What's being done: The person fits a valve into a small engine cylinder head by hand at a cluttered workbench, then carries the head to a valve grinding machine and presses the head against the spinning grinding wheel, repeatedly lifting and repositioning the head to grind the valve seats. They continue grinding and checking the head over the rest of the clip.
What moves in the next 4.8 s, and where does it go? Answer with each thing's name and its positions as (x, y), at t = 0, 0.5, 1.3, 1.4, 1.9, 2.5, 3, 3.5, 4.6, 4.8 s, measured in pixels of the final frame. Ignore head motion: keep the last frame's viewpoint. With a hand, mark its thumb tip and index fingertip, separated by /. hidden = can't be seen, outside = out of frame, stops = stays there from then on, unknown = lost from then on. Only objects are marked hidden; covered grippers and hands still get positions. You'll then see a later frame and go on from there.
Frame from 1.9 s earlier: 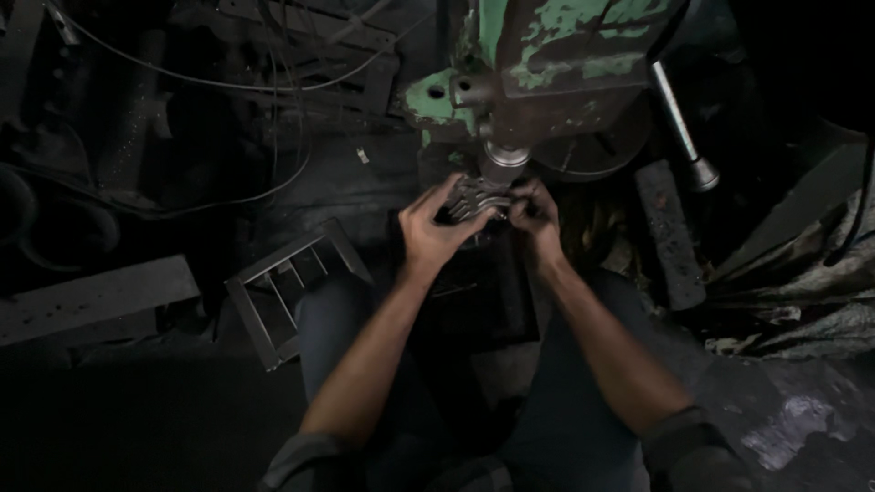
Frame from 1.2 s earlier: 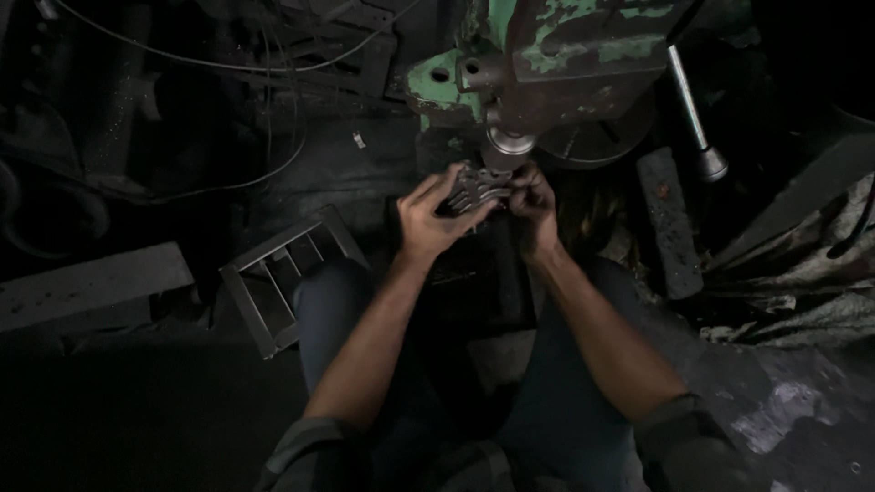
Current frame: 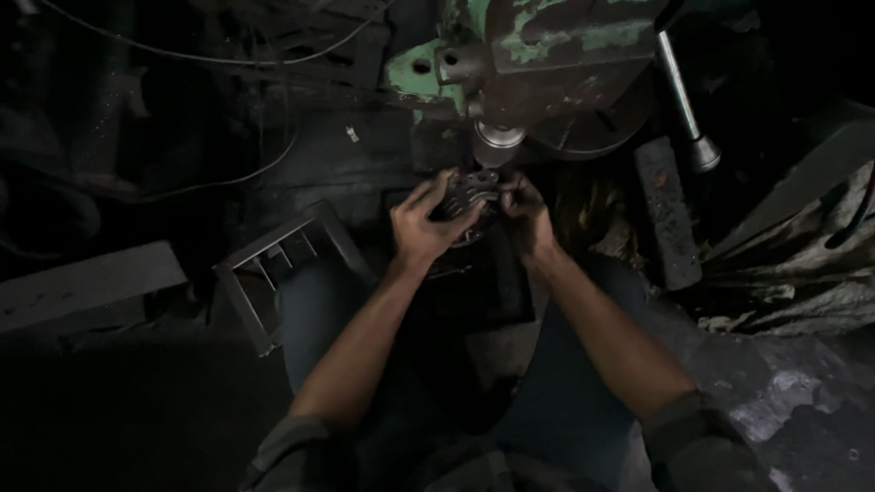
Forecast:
left hand: (475, 201)/(448, 168) (477, 205)/(447, 171) (474, 207)/(448, 173) (474, 205)/(447, 171) (479, 205)/(453, 168) (489, 192)/(458, 151) (487, 191)/(458, 146) (476, 206)/(452, 168) (439, 213)/(448, 205) (448, 204)/(439, 188)

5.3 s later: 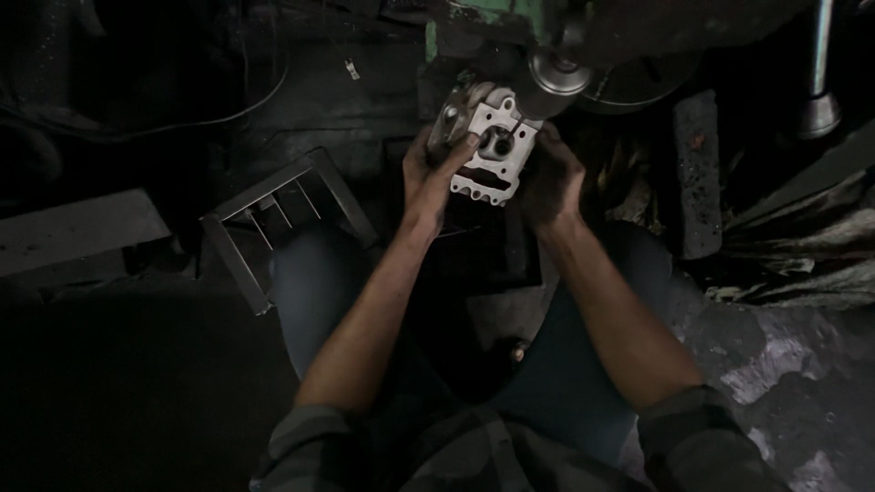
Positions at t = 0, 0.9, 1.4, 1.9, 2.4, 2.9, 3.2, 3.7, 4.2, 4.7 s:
small aluminium engine cylinder head: (488, 142) (493, 127) (494, 121) (501, 115) (502, 112) (485, 147) (401, 130) (276, 139) hidden hidden
left hand: (472, 140)/(456, 120) (473, 121)/(465, 98) (473, 108)/(474, 92) (484, 115)/(480, 84) (490, 117)/(483, 75) (479, 139)/(455, 108) (395, 127)/(382, 116) (256, 168)/(270, 151) unknown
right hand: (551, 137)/(527, 116) (557, 129)/(546, 98) (556, 129)/(549, 96) (582, 146)/(555, 98) (570, 141)/(559, 94) (530, 145)/(516, 123) (498, 173)/(503, 148) (473, 240)/(464, 226) (507, 472)/(452, 430) outside/(687, 446)

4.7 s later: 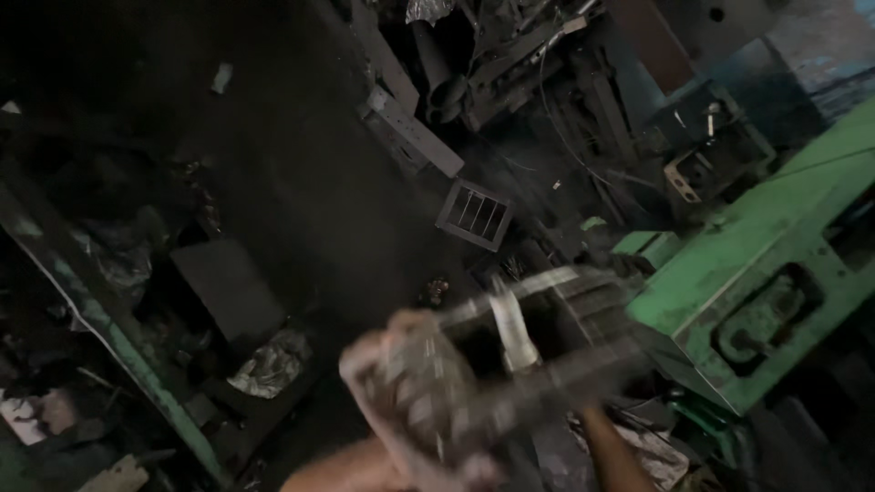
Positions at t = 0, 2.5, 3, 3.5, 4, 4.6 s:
small aluminium engine cylinder head: (499, 369) hidden hidden hidden (129, 62) outside

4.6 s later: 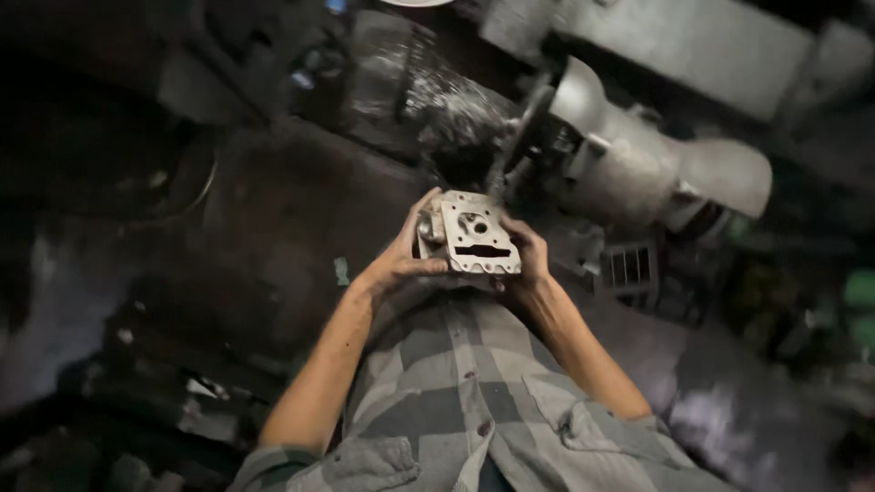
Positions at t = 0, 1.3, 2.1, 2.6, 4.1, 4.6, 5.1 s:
small aluminium engine cylinder head: (470, 235) (483, 203) (474, 246) (451, 244) (445, 185) (472, 188) (481, 204)
left hand: (447, 269)/(437, 191) (480, 183)/(498, 148) (422, 243)/(490, 196) (382, 235)/(464, 207) (408, 190)/(455, 132) (457, 189)/(480, 144) (475, 204)/(487, 165)
right hand: (507, 214)/(476, 231) (529, 219)/(507, 211) (515, 267)/(509, 242) (504, 253)/(497, 243) (485, 201)/(461, 185) (515, 196)/(495, 184) (525, 213)/(509, 199)

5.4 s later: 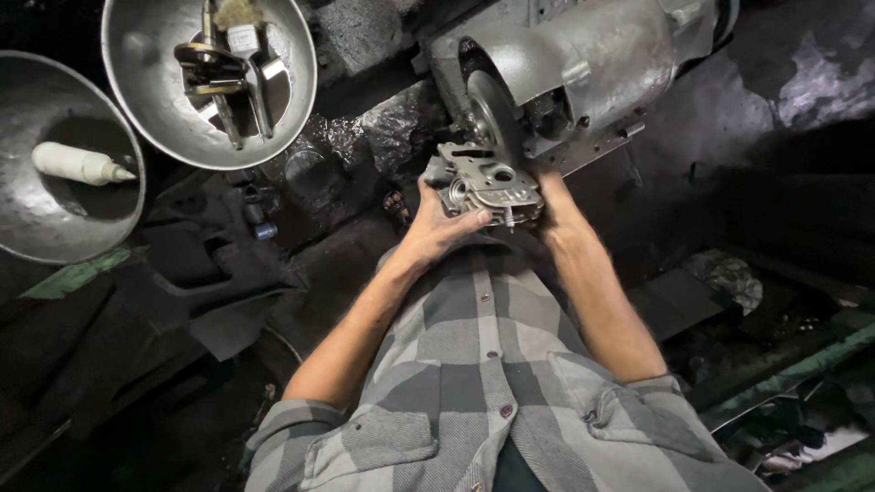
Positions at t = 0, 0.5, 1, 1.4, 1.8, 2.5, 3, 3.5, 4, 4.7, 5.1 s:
small aluminium engine cylinder head: (485, 187) (520, 194) (525, 245) (479, 214) (489, 206) (518, 217) (491, 219) (516, 218) (542, 234) (555, 217) (547, 216)
left hand: (489, 210)/(452, 156) (520, 212)/(488, 158) (503, 302)/(488, 200) (474, 252)/(435, 181) (482, 229)/(448, 169) (510, 224)/(487, 178) (488, 255)/(450, 182) (508, 235)/(482, 178) (519, 285)/(510, 182) (547, 207)/(564, 192) (543, 196)/(566, 192)
right hand: (521, 152)/(495, 157) (554, 167)/(527, 166) (566, 213)/(541, 204) (515, 184)/(488, 186) (523, 186)/(497, 188) (554, 199)/(527, 201) (526, 191)/(498, 183) (551, 202)/(527, 193) (589, 204)/(564, 189) (568, 216)/(607, 176) (552, 207)/(590, 174)

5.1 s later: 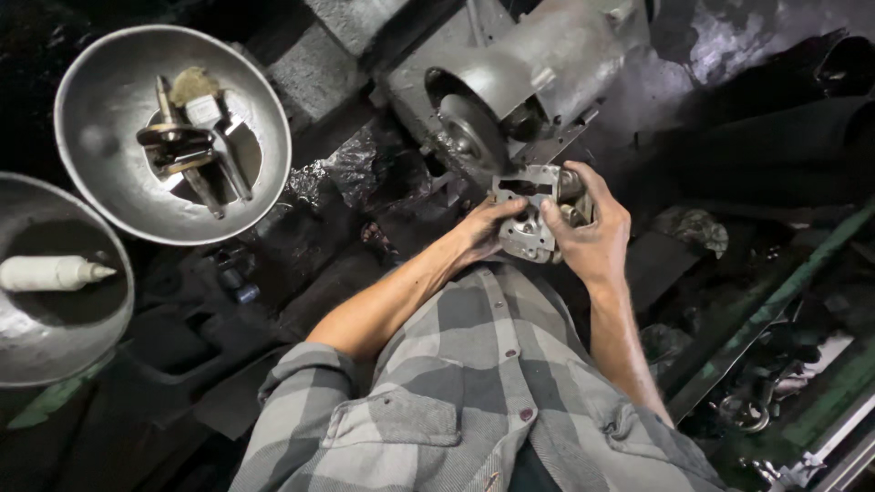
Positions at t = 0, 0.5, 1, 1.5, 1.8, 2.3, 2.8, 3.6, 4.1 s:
small aluminium engine cylinder head: (539, 212) (490, 230) (520, 224) (539, 196) (538, 199) (526, 214) (545, 239) (502, 227) (470, 206)
left hand: (530, 194)/(547, 186) (481, 228)/(490, 205) (505, 210)/(515, 194) (526, 197)/(538, 172) (529, 193)/(542, 170) (514, 203)/(529, 175) (522, 239)/(518, 205) (486, 259)/(484, 221) (463, 223)/(446, 194)
right hand: (543, 203)/(570, 165) (503, 231)/(523, 199) (510, 225)/(536, 212) (515, 214)/(551, 195) (514, 218)/(551, 202) (504, 215)/(544, 208) (530, 265)/(569, 246) (521, 227)/(531, 193) (492, 206)/(493, 175)

